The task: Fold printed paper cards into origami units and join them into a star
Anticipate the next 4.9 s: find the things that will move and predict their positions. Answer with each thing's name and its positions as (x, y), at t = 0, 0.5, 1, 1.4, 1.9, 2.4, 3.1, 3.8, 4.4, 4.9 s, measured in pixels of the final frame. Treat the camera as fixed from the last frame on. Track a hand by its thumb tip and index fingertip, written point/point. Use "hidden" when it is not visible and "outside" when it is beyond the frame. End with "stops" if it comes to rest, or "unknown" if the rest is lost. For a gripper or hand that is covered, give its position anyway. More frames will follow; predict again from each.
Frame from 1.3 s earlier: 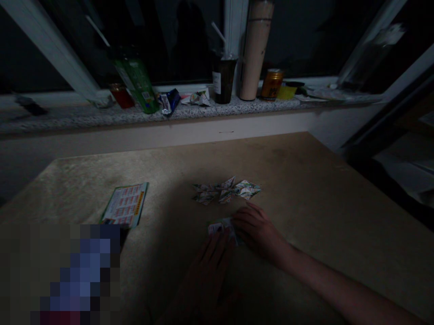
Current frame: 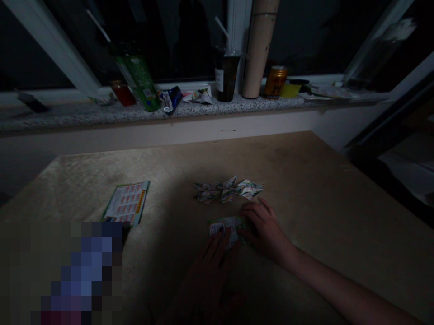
small green and white printed paper card: (227, 230) (227, 232) (228, 231) (228, 231) (228, 231) (227, 230) (231, 222) stops
right hand: (242, 229)/(239, 215) (243, 236)/(234, 223) (256, 275)/(240, 244) (254, 273)/(240, 244) (253, 280)/(235, 249) (249, 274)/(233, 249) (243, 260)/(228, 239) (241, 254)/(228, 239) (250, 246)/(240, 241) (261, 246)/(248, 235)

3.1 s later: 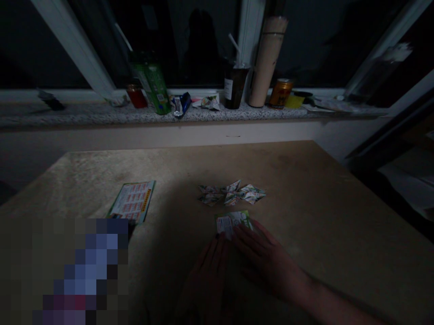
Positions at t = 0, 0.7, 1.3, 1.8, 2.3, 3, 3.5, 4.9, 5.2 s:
small green and white printed paper card: (234, 225) (234, 225) (233, 225) (234, 227) (234, 229) (231, 241) (233, 244) (234, 233) (233, 233)
left hand: (236, 288)/(231, 246) (240, 292)/(230, 244) (240, 294)/(230, 243) (238, 296)/(230, 244) (233, 278)/(228, 237) (233, 272)/(235, 234) (229, 265)/(231, 249) (228, 284)/(234, 240) (229, 282)/(234, 238)
right hand: (245, 264)/(230, 242) (243, 257)/(230, 242) (252, 249)/(243, 244) (263, 250)/(250, 239) (259, 262)/(245, 255) (244, 277)/(229, 263) (247, 280)/(233, 248) (239, 226)/(238, 223) (237, 224)/(238, 222)

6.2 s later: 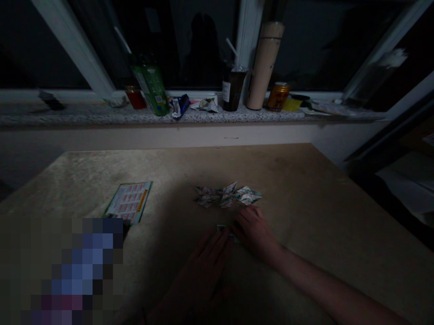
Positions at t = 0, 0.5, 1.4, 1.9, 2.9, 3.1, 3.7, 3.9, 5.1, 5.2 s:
left hand: (230, 285)/(236, 242) (230, 280)/(234, 239) (230, 282)/(234, 240) (230, 282)/(234, 239) (233, 281)/(234, 239) (232, 281)/(233, 238) (232, 282)/(233, 240) (232, 287)/(233, 240) (236, 297)/(233, 242) (235, 296)/(233, 241)
right hand: (232, 225)/(233, 225) (231, 225)/(233, 224) (231, 224)/(234, 223) (231, 223)/(235, 223) (230, 223)/(236, 222) (230, 222)/(236, 221) (230, 222)/(236, 221) (230, 222)/(236, 221) (241, 264)/(231, 243) (243, 261)/(234, 244)

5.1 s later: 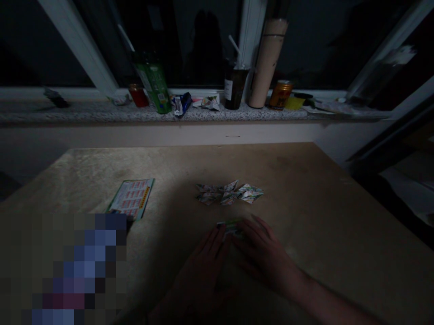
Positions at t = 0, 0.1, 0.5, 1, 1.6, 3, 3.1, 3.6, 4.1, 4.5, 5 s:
left hand: (236, 292)/(234, 239) (235, 291)/(233, 237) (235, 291)/(234, 238) (235, 292)/(236, 241) (226, 284)/(230, 239) (222, 282)/(227, 239) (221, 280)/(227, 240) (225, 288)/(226, 239) (223, 287)/(229, 244) (220, 285)/(225, 244) (219, 283)/(227, 242)
right hand: (241, 260)/(231, 240) (243, 257)/(235, 241) (247, 249)/(241, 240) (247, 255)/(234, 242) (245, 259)/(233, 245) (245, 257)/(233, 244) (246, 256)/(233, 243) (245, 257)/(233, 245) (240, 257)/(227, 234) (241, 256)/(227, 237) (241, 257)/(228, 243)

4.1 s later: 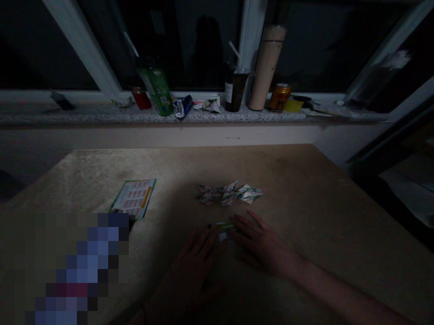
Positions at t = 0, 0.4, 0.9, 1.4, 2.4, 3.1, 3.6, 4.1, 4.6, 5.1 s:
left hand: (222, 286)/(229, 244) (220, 283)/(225, 243) (218, 282)/(226, 241) (221, 285)/(228, 243) (222, 283)/(230, 243) (221, 240)/(222, 217) (219, 248)/(235, 239) (223, 252)/(235, 240) (222, 248)/(231, 234) (223, 274)/(232, 235)
right hand: (240, 256)/(226, 234) (241, 255)/(226, 236) (240, 256)/(227, 242) (241, 254)/(231, 241) (243, 232)/(231, 216) (241, 233)/(228, 218) (235, 238)/(227, 233) (241, 244)/(231, 239) (245, 246)/(235, 233) (245, 246)/(233, 236)

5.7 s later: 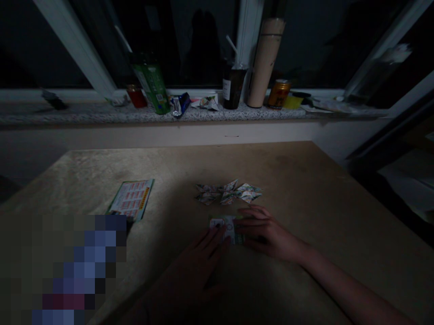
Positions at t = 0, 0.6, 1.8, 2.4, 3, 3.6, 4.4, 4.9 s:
right hand: (247, 244)/(234, 233) (232, 227)/(237, 226) (234, 221)/(235, 223) (233, 220)/(233, 219) (232, 221)/(232, 219) (232, 222)/(232, 220) (231, 222)/(231, 219) (239, 257)/(228, 235)

